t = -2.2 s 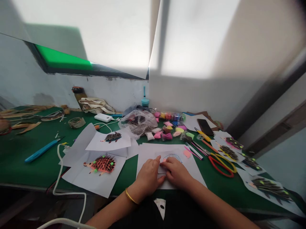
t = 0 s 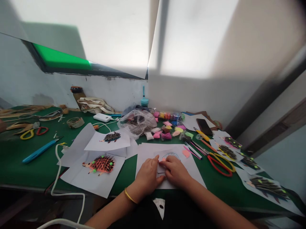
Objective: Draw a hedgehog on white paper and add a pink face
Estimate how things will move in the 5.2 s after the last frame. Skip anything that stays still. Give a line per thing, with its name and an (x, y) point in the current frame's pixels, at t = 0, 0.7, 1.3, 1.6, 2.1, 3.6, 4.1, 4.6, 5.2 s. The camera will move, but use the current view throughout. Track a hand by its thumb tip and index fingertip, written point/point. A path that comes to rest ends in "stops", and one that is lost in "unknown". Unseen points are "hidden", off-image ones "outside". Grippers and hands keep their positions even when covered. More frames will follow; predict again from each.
small hedgehog drawing with pink clay face: (169, 157) (167, 158) (168, 158) (167, 158) (167, 157) (168, 142) (163, 141) (157, 137) (170, 145)
left hand: (162, 175)/(160, 157) (162, 176)/(160, 156) (163, 177)/(163, 163) (163, 177)/(165, 166) (164, 176)/(164, 165) (157, 143)/(157, 146) (159, 148)/(156, 149) (153, 141)/(153, 147) (165, 151)/(166, 153)
right hand: (168, 170)/(159, 165) (172, 167)/(162, 161) (172, 170)/(163, 165) (171, 171)/(163, 165) (171, 168)/(162, 162) (182, 150)/(186, 139) (170, 151)/(166, 149) (177, 154)/(174, 155) (170, 154)/(166, 152)

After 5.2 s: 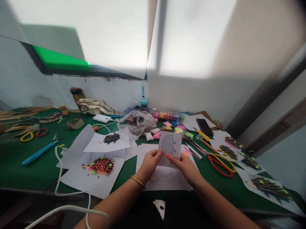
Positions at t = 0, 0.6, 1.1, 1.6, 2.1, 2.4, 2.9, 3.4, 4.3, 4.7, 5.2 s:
small hedgehog drawing with pink clay face: (170, 146) (166, 147) (163, 160) (160, 158) (162, 157) stops
pink sculpting tool: (191, 151) (191, 151) (191, 151) (189, 150) (178, 157) (181, 161) (176, 156) (178, 162) (179, 161) (178, 163) (177, 164)
left hand: (164, 152)/(166, 154) (168, 157)/(167, 159) (161, 161)/(160, 153) (167, 184)/(167, 176) (171, 181)/(168, 173) (172, 182)/(169, 172) (172, 182)/(171, 171) (172, 182)/(173, 165) stops
right hand: (170, 156)/(165, 153) (169, 158)/(165, 158) (173, 161)/(171, 156) (195, 152)/(194, 153) (182, 158)/(182, 160) (181, 162)/(180, 165) (178, 159)/(176, 157) (178, 162)/(174, 160) (177, 161)/(172, 159) (177, 164)/(172, 161) (177, 165)/(173, 163)

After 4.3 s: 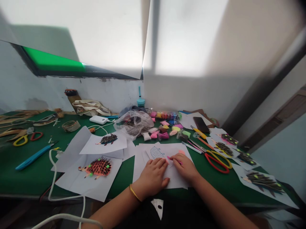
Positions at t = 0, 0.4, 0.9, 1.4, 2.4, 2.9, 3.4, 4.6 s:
pink sculpting tool: (175, 160) (175, 162) (174, 163) (174, 163) (174, 165) (175, 164) (174, 161) (173, 167)
right hand: (174, 160)/(169, 159) (174, 163)/(169, 160) (174, 164)/(170, 162) (176, 164)/(170, 163) (177, 167)/(172, 166) (174, 165)/(170, 164) (174, 162)/(170, 159) (171, 166)/(167, 166)

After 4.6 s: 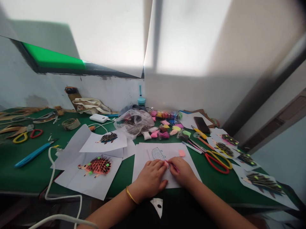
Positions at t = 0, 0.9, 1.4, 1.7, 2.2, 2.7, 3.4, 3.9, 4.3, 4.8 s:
pink sculpting tool: (173, 167) (174, 165) (174, 164) (174, 164) (174, 164) (174, 164) (174, 164) (175, 164) (174, 170) (174, 174)
left hand: (168, 183)/(169, 166) (167, 184)/(169, 163) (167, 183)/(169, 165) (166, 183)/(168, 164) (167, 184)/(168, 163) (169, 185)/(170, 163) (168, 184)/(169, 163) (163, 181)/(162, 174) (164, 184)/(164, 169) (169, 188)/(167, 166)
right hand: (171, 166)/(167, 165) (172, 163)/(168, 162) (172, 163)/(168, 162) (172, 163)/(168, 162) (172, 163)/(168, 163) (172, 164)/(169, 163) (172, 163)/(169, 163) (173, 162)/(169, 158) (172, 169)/(170, 170) (173, 173)/(170, 173)

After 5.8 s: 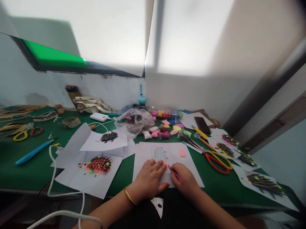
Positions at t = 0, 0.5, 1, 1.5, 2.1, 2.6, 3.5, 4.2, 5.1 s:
left hand: (169, 186)/(168, 165) (170, 185)/(168, 164) (168, 181)/(167, 163) (168, 179)/(165, 161) (168, 178)/(167, 163) (168, 180)/(166, 163) (168, 181)/(167, 164) (168, 182)/(168, 167) (162, 177)/(161, 166)
right hand: (173, 171)/(170, 172) (173, 166)/(169, 167) (173, 166)/(170, 167) (173, 166)/(170, 166) (172, 166)/(170, 167) (172, 168)/(170, 168) (172, 171)/(171, 172) (174, 167)/(172, 167) (173, 168)/(169, 164)

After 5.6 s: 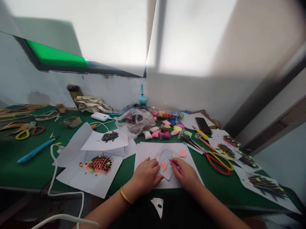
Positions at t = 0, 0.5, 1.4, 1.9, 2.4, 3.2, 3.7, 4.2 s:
pink sculpting tool: (176, 167) (176, 168) (169, 169) stops
left hand: (162, 177)/(162, 169) (166, 180)/(165, 165) (164, 177)/(162, 167) (165, 178)/(163, 165) (166, 179)/(165, 163) (166, 178)/(164, 162) (166, 177)/(165, 160) (165, 177)/(164, 165)
right hand: (173, 165)/(170, 162) (173, 167)/(170, 165) (169, 172)/(164, 167) (169, 170)/(164, 168) (169, 171)/(164, 169) (169, 170)/(163, 166) (169, 170)/(163, 166) (169, 170)/(163, 168)

